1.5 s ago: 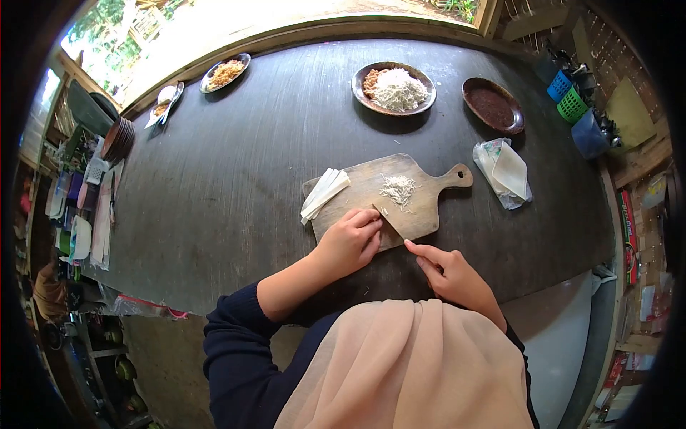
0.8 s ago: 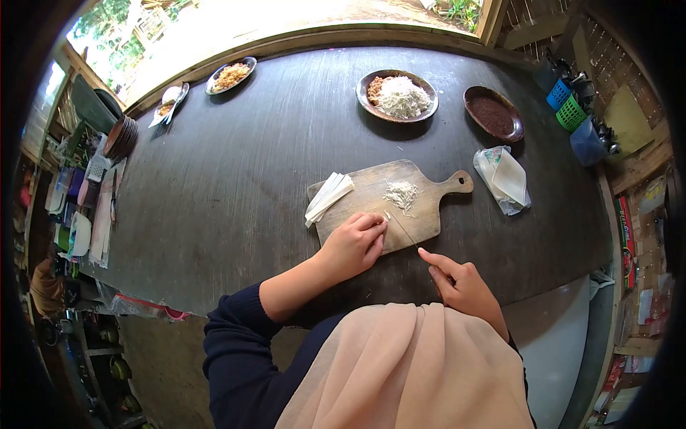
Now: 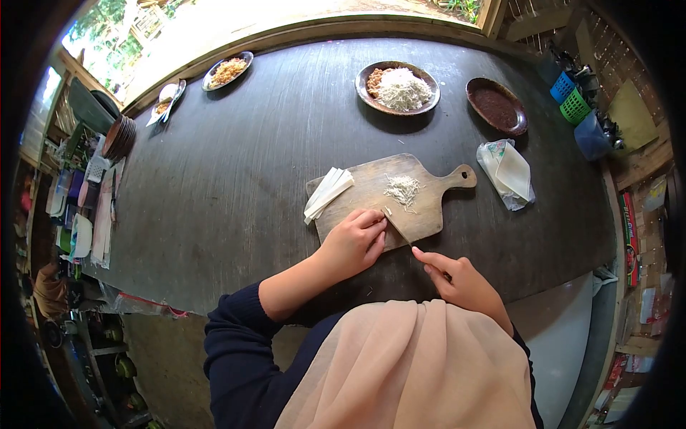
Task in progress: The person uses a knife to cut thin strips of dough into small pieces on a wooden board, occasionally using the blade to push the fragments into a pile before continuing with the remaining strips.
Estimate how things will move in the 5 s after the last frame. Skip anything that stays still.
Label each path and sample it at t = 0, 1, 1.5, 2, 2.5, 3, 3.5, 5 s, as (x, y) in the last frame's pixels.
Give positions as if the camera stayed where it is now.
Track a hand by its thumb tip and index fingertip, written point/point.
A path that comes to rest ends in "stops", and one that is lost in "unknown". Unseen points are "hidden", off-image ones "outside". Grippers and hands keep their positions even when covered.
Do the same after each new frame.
kitchen knife with wooden handle: (412, 247) (418, 245) (414, 246) (422, 254) (422, 241) (431, 243) (434, 234) (440, 232)
thin white dough strip: (385, 217) (386, 215) (385, 217) (386, 216) (385, 215) hidden hidden (379, 195)
left hand: (381, 238)/(385, 224) (381, 236)/(387, 222) (381, 237)/(386, 224) (380, 237)/(387, 221) (377, 234)/(386, 221) (370, 217)/(373, 213) (370, 197)/(376, 191) (373, 210)/(379, 199)
right hand: (429, 270)/(416, 251) (433, 271)/(421, 249) (430, 271)/(417, 249) (438, 276)/(426, 257) (436, 260)/(421, 240) (444, 261)/(427, 241) (440, 239)/(424, 219) (451, 241)/(427, 220)

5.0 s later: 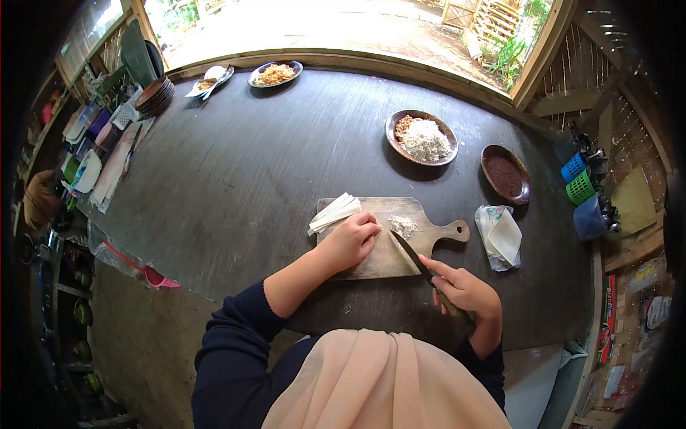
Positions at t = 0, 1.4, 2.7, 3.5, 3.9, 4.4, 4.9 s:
kitchen knife with wooden handle: (426, 272) (415, 267) stops
right hand: (433, 283)/(417, 259) (420, 283)/(409, 260) stops

